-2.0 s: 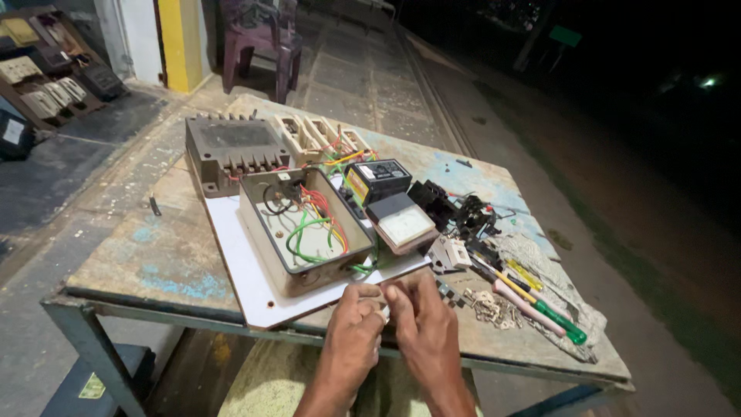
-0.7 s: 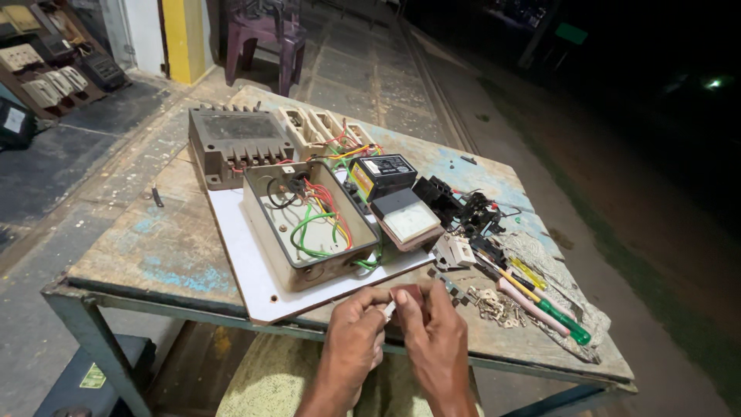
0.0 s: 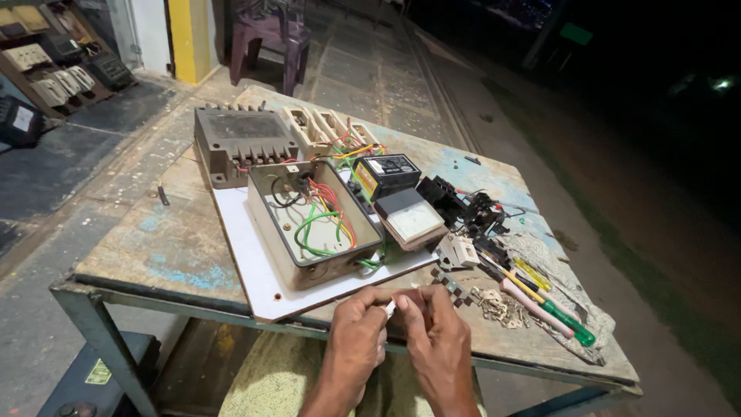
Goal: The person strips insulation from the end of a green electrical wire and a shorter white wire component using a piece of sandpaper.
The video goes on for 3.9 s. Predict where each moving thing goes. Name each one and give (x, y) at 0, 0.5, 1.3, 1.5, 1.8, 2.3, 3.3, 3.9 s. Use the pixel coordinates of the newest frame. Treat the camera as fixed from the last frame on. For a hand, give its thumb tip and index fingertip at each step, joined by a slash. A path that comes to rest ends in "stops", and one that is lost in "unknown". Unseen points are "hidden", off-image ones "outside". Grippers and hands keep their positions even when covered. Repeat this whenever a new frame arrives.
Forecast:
small white-gray electrical component: (389, 308) (390, 311) (392, 296) (395, 294) (394, 295) (393, 298) (391, 305) (390, 304)
piece of reddish sandpaper: (409, 301) (407, 286) (420, 314) (408, 324) (403, 316) (405, 315) (411, 338) (404, 336)
left hand: (385, 311)/(402, 302) (387, 311)/(403, 299) (384, 282)/(386, 266) (384, 277)/(395, 268) (381, 277)/(390, 279) (378, 279)/(387, 278) (374, 282)/(387, 284) (373, 281)/(388, 284)
right hand: (404, 296)/(407, 298) (401, 284)/(407, 286) (429, 307)/(418, 314) (413, 313)/(406, 319) (411, 300)/(409, 305) (414, 298)/(413, 299) (415, 315)/(420, 325) (404, 313)/(414, 317)

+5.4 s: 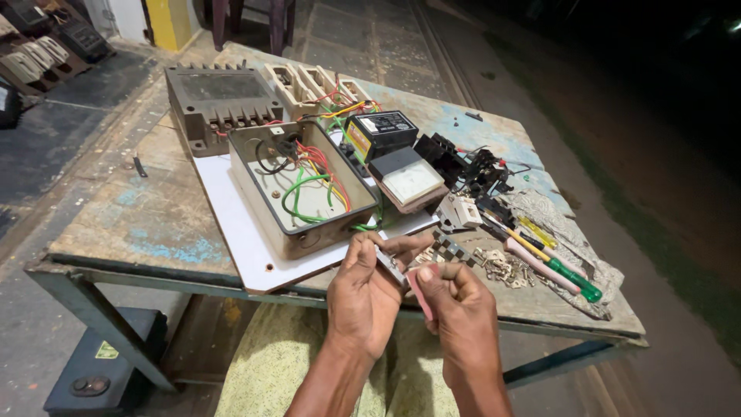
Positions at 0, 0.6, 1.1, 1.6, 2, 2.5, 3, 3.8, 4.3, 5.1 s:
small white-gray electrical component: (390, 266) (399, 266) (411, 270) (415, 270) (414, 274) (410, 270) (410, 270) (409, 266) (405, 270) (403, 271)
piece of reddish sandpaper: (419, 292) (433, 275) (438, 267) (449, 268) (444, 266) (442, 269) (439, 262) (446, 265) (436, 272) (431, 267)
left hand: (362, 239)/(380, 247) (373, 254)/(401, 243) (414, 279)/(421, 259) (414, 275)/(412, 256) (416, 278)/(417, 262) (410, 273)/(410, 250) (411, 275)/(408, 250) (394, 271)/(405, 248) (396, 271)/(406, 244) (400, 273)/(405, 242)
right hand: (427, 272)/(426, 277) (422, 264)/(418, 267) (428, 258)/(440, 249) (444, 263)/(439, 253) (432, 258)/(430, 257) (428, 256)/(426, 263) (427, 253)/(428, 264) (442, 256)/(437, 264) (419, 259)/(425, 261) (417, 256)/(427, 264)

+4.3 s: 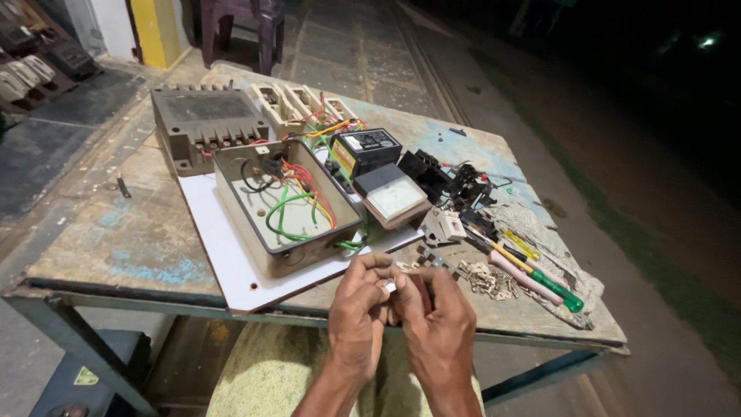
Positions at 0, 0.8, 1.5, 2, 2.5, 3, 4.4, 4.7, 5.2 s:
small white-gray electrical component: (389, 287) (388, 288) (385, 288) (390, 289) (390, 286) (395, 279) (402, 285) (405, 282) (408, 279)
piece of reddish sandpaper: (419, 288) (415, 283) (410, 292) (416, 279) (416, 280) (421, 279) (430, 275) (433, 272) (436, 273)
left hand: (380, 288)/(390, 261) (385, 290)/(390, 259) (386, 285)/(389, 262) (388, 289)/(392, 263) (391, 280)/(397, 261) (397, 272)/(399, 253) (400, 286)/(406, 259) (403, 283)/(408, 255) (409, 278)/(414, 254)
right hand: (401, 276)/(409, 277) (401, 272)/(411, 280) (395, 279)/(405, 283) (402, 270)/(413, 278) (401, 272)/(411, 281) (406, 266)/(417, 281) (417, 266)/(428, 274) stops

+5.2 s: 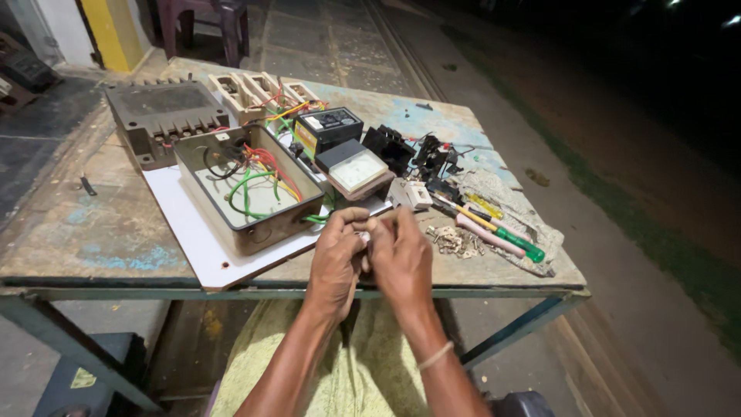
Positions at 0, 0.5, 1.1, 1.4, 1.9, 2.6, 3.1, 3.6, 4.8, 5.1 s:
piece of reddish sandpaper: (388, 228) (383, 230) (386, 225) (385, 225) (390, 225) (388, 225) (388, 222) (403, 222) (397, 241) (395, 245)
left hand: (364, 236)/(368, 213) (359, 229)/(364, 207) (360, 229)/(363, 205) (360, 231)/(364, 206) (363, 237)/(369, 212) (358, 237)/(365, 209) (359, 237)/(365, 213) (355, 240)/(370, 208) (362, 221)/(380, 222) (374, 226)/(375, 227)
right hand: (373, 219)/(384, 228) (368, 216)/(380, 225) (370, 214)/(384, 222) (371, 214)/(384, 222) (379, 217)/(385, 227) (373, 215)/(383, 225) (377, 218)/(382, 230) (395, 213)/(394, 224) (370, 256)/(376, 264) (381, 252)/(382, 257)

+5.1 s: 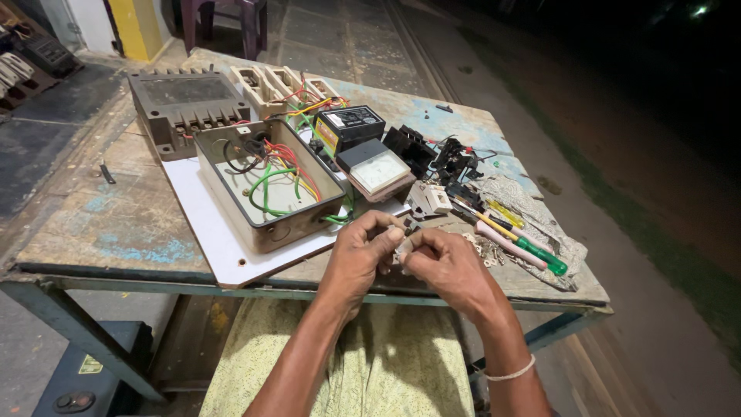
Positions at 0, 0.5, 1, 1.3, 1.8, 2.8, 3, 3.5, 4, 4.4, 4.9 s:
small white-gray electrical component: (397, 251) (387, 239) (375, 233) (375, 232) (372, 234) (372, 233) (375, 235) stops
piece of reddish sandpaper: (421, 251) (425, 249) (390, 257) (390, 254) (387, 257) (391, 252) (392, 252) (391, 259) (412, 255) (407, 253) (405, 256)
left hand: (401, 231)/(401, 231) (377, 223)/(381, 225) (383, 225)/(383, 223) (379, 228)/(378, 223) (377, 229)/(378, 228) (377, 229)/(374, 225) (378, 232)/(378, 231) (376, 227)/(375, 227) stops
right hand: (406, 257)/(406, 263) (424, 242)/(424, 230) (395, 235)/(401, 240) (394, 233)/(401, 236) (390, 236)/(403, 238) (394, 231)/(399, 236) (398, 233)/(405, 238) (393, 241)/(399, 245) (417, 238)/(418, 245) (407, 235)/(409, 243) (404, 239)/(410, 243)

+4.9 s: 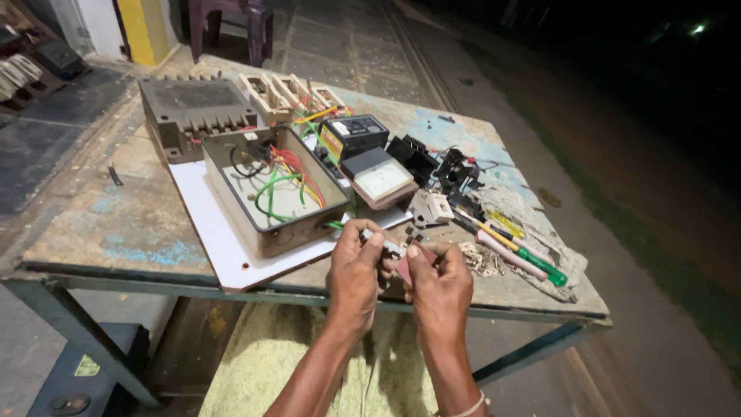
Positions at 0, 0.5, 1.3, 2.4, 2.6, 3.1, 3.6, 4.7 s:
small white-gray electrical component: (386, 243) (385, 245) (386, 246) (379, 243) (380, 241) (378, 247) (377, 251) (371, 260)
piece of reddish sandpaper: (412, 264) (408, 261) (407, 262) (395, 268) (393, 267) (394, 255) (393, 268) (384, 262)
left hand: (381, 233)/(382, 231) (382, 235)/(381, 233) (382, 236)/(382, 235) (384, 238)/(381, 237) (384, 236)/(383, 234) (384, 240)/(377, 233) (371, 229)/(376, 228) (352, 232)/(385, 242)
right hand: (411, 247)/(417, 251) (411, 240)/(415, 251) (411, 240)/(414, 249) (403, 244)/(407, 252) (399, 243)/(405, 253) (397, 236)/(405, 241) (394, 251)/(392, 250) (387, 244)/(391, 246)

